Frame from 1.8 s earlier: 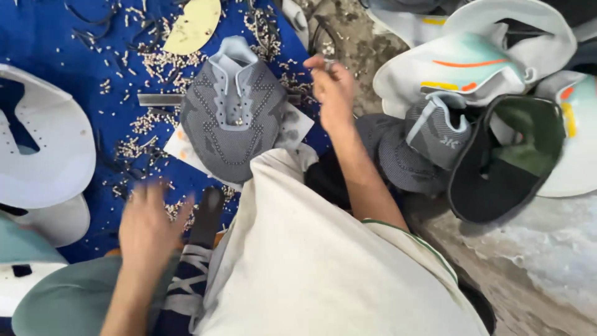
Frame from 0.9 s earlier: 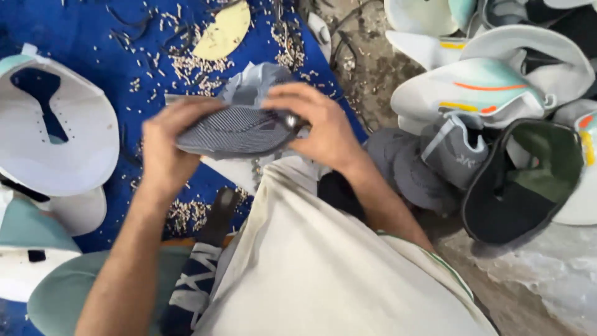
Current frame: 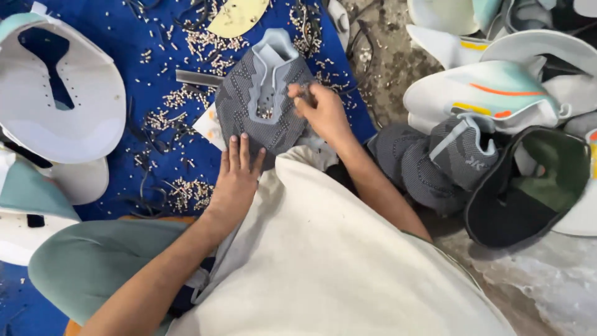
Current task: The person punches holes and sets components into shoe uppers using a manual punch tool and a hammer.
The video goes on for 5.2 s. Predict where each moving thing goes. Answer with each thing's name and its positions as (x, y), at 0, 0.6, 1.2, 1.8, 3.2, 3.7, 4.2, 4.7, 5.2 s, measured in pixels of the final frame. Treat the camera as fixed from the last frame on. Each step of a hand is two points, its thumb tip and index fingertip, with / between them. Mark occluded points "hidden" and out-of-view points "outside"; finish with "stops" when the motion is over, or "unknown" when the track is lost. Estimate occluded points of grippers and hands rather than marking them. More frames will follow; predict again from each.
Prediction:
flat metal hammer bar with wrapped handle: (194, 283) (200, 231) (240, 162) (250, 151) (149, 226) (196, 159) (228, 153) (233, 145) (220, 159)
metal hole punch: (304, 93) (278, 101) (286, 102) hidden (288, 55) (268, 72) (264, 78) (260, 84) (257, 91)
left hand: (249, 176)/(259, 147) (213, 244)/(194, 210) (248, 188)/(228, 184) (255, 185)/(235, 159) (243, 184)/(206, 154) (228, 187)/(200, 168) (239, 183)/(219, 171) (242, 181)/(223, 171) (241, 175)/(219, 155)
right hand: (298, 102)/(292, 92) (275, 103)/(273, 103) (285, 108)/(272, 103) (275, 106)/(273, 97) (282, 49)/(280, 56) (266, 72)/(261, 73) (254, 108)/(248, 104) (257, 98)/(252, 94) (256, 89)/(255, 88)

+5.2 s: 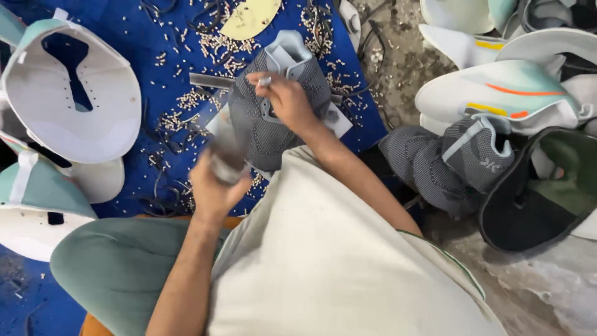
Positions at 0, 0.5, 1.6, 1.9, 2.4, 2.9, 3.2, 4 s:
flat metal hammer bar with wrapped handle: (227, 154) (192, 171) (224, 212) (224, 212) (224, 212) (224, 212) (224, 212) (231, 196)
metal hole punch: (264, 84) (260, 64) (387, 65) (382, 71) (370, 86) (336, 115) (322, 127) (295, 79)
gray knit shoe upper: (278, 101) (278, 101) (278, 101) (282, 69) hidden hidden hidden hidden
white and mint shoe upper with orange stripes: (464, 47) (464, 47) (464, 47) (464, 47) (286, 57) (299, 32) (285, 93) (288, 93)
left hand: (248, 170)/(225, 150) (250, 160)/(224, 142) (208, 181)/(188, 165) (249, 60)/(232, 45) (254, 132)/(189, 69) (266, 22)/(266, 4) (248, 139)/(267, 122) (236, 223)/(210, 183)
right hand: (263, 83)/(262, 82) (264, 67)/(256, 65) (374, 70)/(371, 58) (412, 59)/(459, 18) (367, 67)/(369, 61) (324, 52)/(328, 27) (325, 120)/(308, 94) (286, 88)/(287, 85)

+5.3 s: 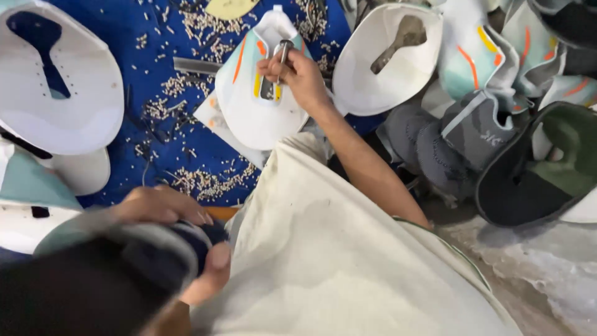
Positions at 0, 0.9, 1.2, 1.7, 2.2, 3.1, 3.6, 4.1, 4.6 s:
flat metal hammer bar with wrapped handle: (121, 271) (235, 127) (164, 246) (145, 223) (208, 123) (105, 294) (176, 153) (197, 140) (211, 125)
metal hole punch: (283, 58) (287, 46) (284, 38) (286, 34) (296, 23) (257, 64) (263, 47) (268, 38) (265, 36)
left hand: (231, 231)/(188, 203) (252, 161)/(227, 153) (246, 189)/(208, 176) (240, 184)/(191, 163) (241, 161)/(206, 133) (225, 229)/(187, 217) (230, 188)/(192, 172) (227, 169)/(194, 154) (234, 159)/(208, 153)
right hand: (273, 64)/(274, 68) (277, 49)/(273, 54) (272, 42)/(271, 46) (278, 31)/(274, 36) (293, 15)/(284, 22) (248, 71)/(248, 73) (256, 46)/(253, 52) (265, 32)/(258, 38) (257, 39)/(255, 43)

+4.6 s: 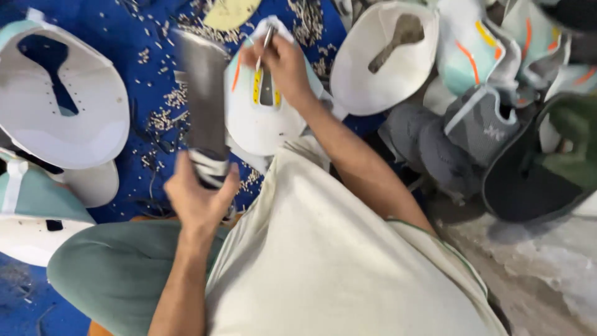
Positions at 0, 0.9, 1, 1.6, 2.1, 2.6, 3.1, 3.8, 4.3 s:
flat metal hammer bar with wrapped handle: (207, 131) (234, 122) (221, 130) (222, 144) (205, 238) stops
metal hole punch: (266, 43) (271, 38) (272, 38) (272, 33) (376, 20) (435, 45) (319, 131) hidden hidden
white and mint shoe upper with orange stripes: (267, 90) (267, 90) (267, 90) (267, 90) (273, 68) hidden hidden hidden hidden
white and mint shoe upper with orange stripes: (384, 58) (384, 58) (384, 58) (384, 58) (412, 41) (383, 55) (256, 139) (266, 78) (273, 88)
left hand: (234, 164)/(209, 157) (244, 151)/(222, 136) (242, 157)/(220, 153) (232, 168)/(209, 166) (248, 90)/(216, 65) (192, 114)/(182, 106) (217, 160)/(219, 143) (246, 140)/(256, 119) (262, 158)/(267, 128)
right hand: (257, 45)/(256, 49) (255, 62)/(253, 51) (262, 33)/(257, 38) (276, 28)/(269, 27) (385, 24)/(370, 1) (428, 44)/(430, 34) (303, 148)/(299, 122) (315, 118)/(291, 91) (307, 147)/(304, 111)

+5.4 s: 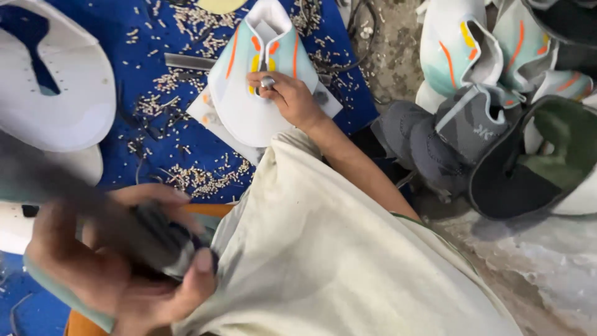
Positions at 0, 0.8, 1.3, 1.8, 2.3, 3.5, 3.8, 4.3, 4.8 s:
flat metal hammer bar with wrapped handle: (121, 229) (141, 245) (119, 211) (183, 126) (219, 114) (227, 120) (161, 167) (219, 143) (229, 134)
metal hole punch: (267, 85) (272, 63) (273, 42) (292, 24) (298, 17) (303, 24) (251, 64) (257, 76) (252, 73)
left hand: (216, 226)/(148, 170) (242, 206)/(199, 170) (219, 190)/(184, 166) (235, 171)/(205, 155) (244, 153)/(219, 140) (245, 153)/(223, 138) (216, 203)/(186, 189) (237, 170)/(216, 164) (239, 160)/(220, 149)
right hand: (265, 93)/(252, 78) (266, 71)/(268, 74) (263, 45)/(260, 48) (287, 21)/(280, 27) (285, 20)/(281, 22) (294, 21)/(286, 25) (242, 67)/(240, 69) (245, 84)/(249, 79) (244, 82)/(236, 76)

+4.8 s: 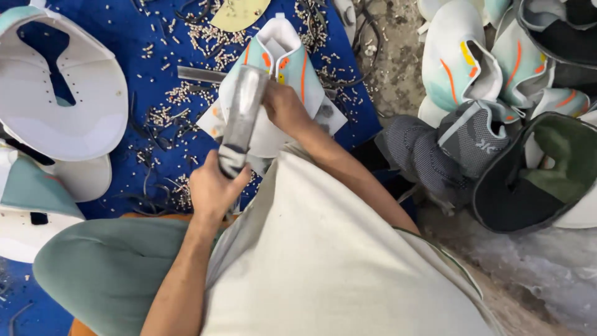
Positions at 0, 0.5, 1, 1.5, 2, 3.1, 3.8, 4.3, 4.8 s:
flat metal hammer bar with wrapped handle: (237, 140) (229, 138) (215, 150) (167, 211) (107, 223) hidden (210, 231) stops
metal hole punch: (261, 82) (256, 80) (264, 55) (268, 43) (271, 29) (463, 68) (316, 137) (315, 107) (315, 87)
white and mint shoe upper with orange stripes: (273, 89) (273, 89) (273, 89) (273, 89) (273, 89) (225, 3) hidden hidden hidden
white and mint shoe upper with orange stripes: (459, 58) (459, 58) (459, 58) (459, 58) (459, 58) (438, 40) (248, 149) (280, 90) (272, 94)
left hand: (246, 166)/(228, 154) (240, 163)/(220, 160) (244, 154)/(224, 145) (250, 157)/(216, 144) (224, 196)/(171, 161) (205, 25)/(187, 20) (220, 137)/(217, 126) (250, 145)/(266, 125) (252, 199)/(249, 164)
right hand: (253, 91)/(246, 84) (254, 78)/(253, 70) (261, 65)/(262, 63) (265, 48)/(261, 50) (263, 33)/(264, 37) (453, 66)/(466, 57) (308, 168)/(288, 117) (323, 114)/(306, 87) (304, 89)/(315, 93)

